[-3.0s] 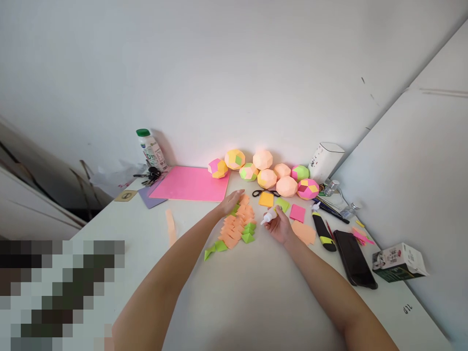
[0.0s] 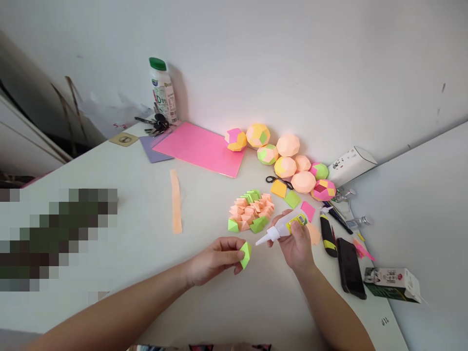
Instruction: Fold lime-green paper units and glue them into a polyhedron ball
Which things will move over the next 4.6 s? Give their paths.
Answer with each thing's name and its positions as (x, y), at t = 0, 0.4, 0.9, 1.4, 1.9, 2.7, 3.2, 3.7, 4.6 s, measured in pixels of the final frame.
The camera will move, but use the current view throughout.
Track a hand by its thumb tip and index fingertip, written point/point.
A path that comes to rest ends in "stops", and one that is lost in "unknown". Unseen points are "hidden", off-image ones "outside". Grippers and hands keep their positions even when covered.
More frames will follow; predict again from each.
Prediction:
small white glue bottle: (284, 226) (278, 230) (277, 234) (276, 234) (275, 239) (272, 238) (273, 236) (270, 239) (269, 241)
folded lime-green paper unit: (245, 255) (246, 259) (247, 261) (243, 248) (241, 246) (242, 246) (242, 239) stops
left hand: (246, 254)/(241, 263) (246, 260)/(247, 265) (246, 257)/(245, 261) (241, 245)/(240, 251) (240, 242)/(240, 248) (240, 242)/(239, 249) (239, 236)/(237, 243) stops
right hand: (293, 222)/(285, 215) (286, 225)/(277, 219) (281, 232)/(277, 224) (283, 242)/(277, 226) (280, 249)/(273, 232) (275, 249)/(268, 232) (274, 247)/(267, 229) (271, 251)/(266, 233) (269, 251)/(263, 235)

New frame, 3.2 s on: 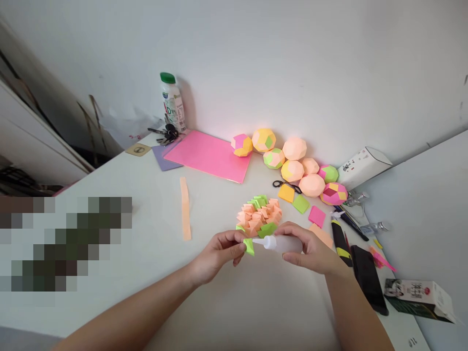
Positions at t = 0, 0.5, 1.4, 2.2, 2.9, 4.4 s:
right hand: (283, 256)/(275, 236) (280, 259)/(274, 240) (278, 260)/(272, 243) (275, 251)/(271, 235) (279, 248)/(278, 234) (277, 252)/(273, 242)

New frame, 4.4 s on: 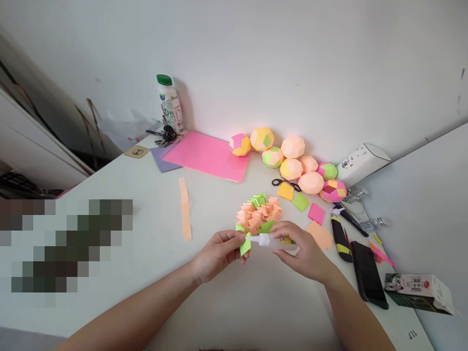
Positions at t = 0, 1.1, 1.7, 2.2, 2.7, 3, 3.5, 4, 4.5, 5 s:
small white glue bottle: (276, 241) (279, 240) (279, 242) (320, 220) (300, 230) stops
folded lime-green paper unit: (245, 245) (245, 244) (244, 243) (244, 246) (252, 263) (251, 262) (250, 253) stops
folded lime-green paper unit: hidden hidden hidden (267, 234) (267, 234) (267, 234) (264, 232) (264, 253) stops
left hand: (247, 236)/(248, 249) (243, 241)/(245, 249) (243, 240)/(245, 250) (243, 242)/(242, 255) (253, 261)/(248, 271) (253, 261)/(248, 269) (254, 253)/(250, 259) stops
right hand: (277, 249)/(272, 239) (279, 248)/(278, 237) (278, 249)/(278, 238) (321, 227)/(312, 211) (290, 235)/(299, 227) (308, 245)/(321, 233) (265, 237)/(263, 233) (268, 251)/(270, 248) stops

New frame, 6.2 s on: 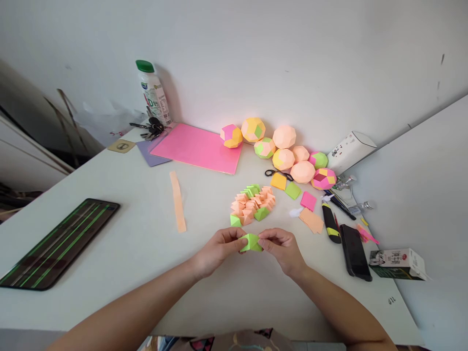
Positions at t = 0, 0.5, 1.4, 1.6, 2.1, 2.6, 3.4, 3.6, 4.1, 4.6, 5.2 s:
small white glue bottle: (292, 215) (292, 215) (292, 215) (292, 215) (292, 215) (292, 215) (292, 215) (292, 215) (283, 230) (281, 246) (280, 244)
folded lime-green paper unit: (246, 242) (248, 242) (248, 245) (248, 246) (248, 252) (246, 247) (245, 244) (243, 241) (242, 240) (242, 248) (241, 251)
folded lime-green paper unit: (255, 242) (256, 243) (255, 245) (256, 246) (256, 255) (253, 251) (249, 240) (248, 236) (247, 235) (247, 242) (246, 244)
left hand: (250, 239)/(246, 248) (251, 239)/(244, 249) (253, 240)/(244, 250) (252, 241)/(245, 251) (253, 246)/(244, 255) (258, 256)/(253, 252) (249, 243)/(246, 226) (246, 239)/(245, 223) (245, 238)/(245, 223) (246, 247)/(249, 230) (245, 248)/(249, 231)
right hand: (260, 240)/(261, 239) (260, 239)/(260, 236) (257, 242)/(260, 240) (257, 242)/(259, 241) (254, 246)/(257, 245) (254, 245)/(259, 245) (264, 244)/(267, 247) (292, 230)/(302, 233) (283, 236)/(276, 223) (288, 251)/(274, 236) (283, 249)/(274, 239)

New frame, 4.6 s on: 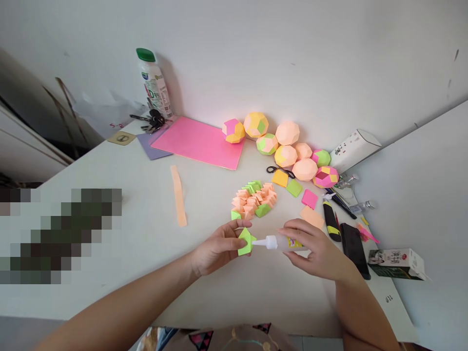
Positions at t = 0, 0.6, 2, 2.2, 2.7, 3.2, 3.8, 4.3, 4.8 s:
right hand: (289, 248)/(276, 233) (284, 245)/(275, 236) (282, 249)/(268, 236) (282, 247)/(269, 238) (277, 249)/(269, 237) (280, 246)/(270, 239) (282, 241)/(275, 241) (279, 241)/(272, 242) (278, 244)/(272, 245)

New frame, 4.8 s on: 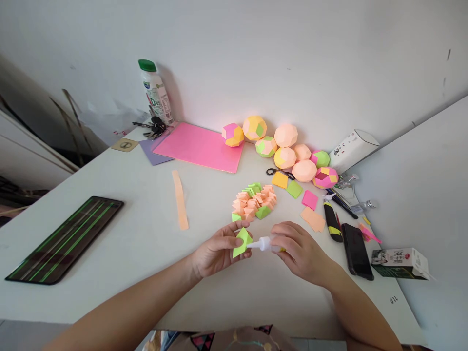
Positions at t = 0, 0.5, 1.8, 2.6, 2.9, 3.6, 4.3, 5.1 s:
small white glue bottle: (274, 244) (276, 240) hidden hidden hidden (295, 236) stops
folded lime-green paper unit: (240, 246) (241, 246) (238, 237) (237, 236) (238, 236) (239, 236) (241, 237) (242, 232)
folded lime-green paper unit: (246, 237) (246, 238) (244, 229) (242, 228) (242, 228) (241, 227) (241, 228) (247, 226)
folded lime-green paper unit: (263, 212) (263, 212) (262, 211) (255, 227) (253, 228) (251, 232) (250, 234) (256, 231)
left hand: (244, 242)/(248, 225) (244, 243)/(249, 226) (241, 232)/(243, 218) (241, 231)/(242, 216) (242, 232)/(242, 217) (243, 232)/(243, 219) (248, 235)/(244, 221) (252, 239)/(255, 236)
right hand: (278, 245)/(271, 246) (281, 242)/(274, 243) (263, 214)/(263, 213) (259, 228)/(261, 227) (258, 226)/(260, 228) (256, 229)/(258, 236) stops

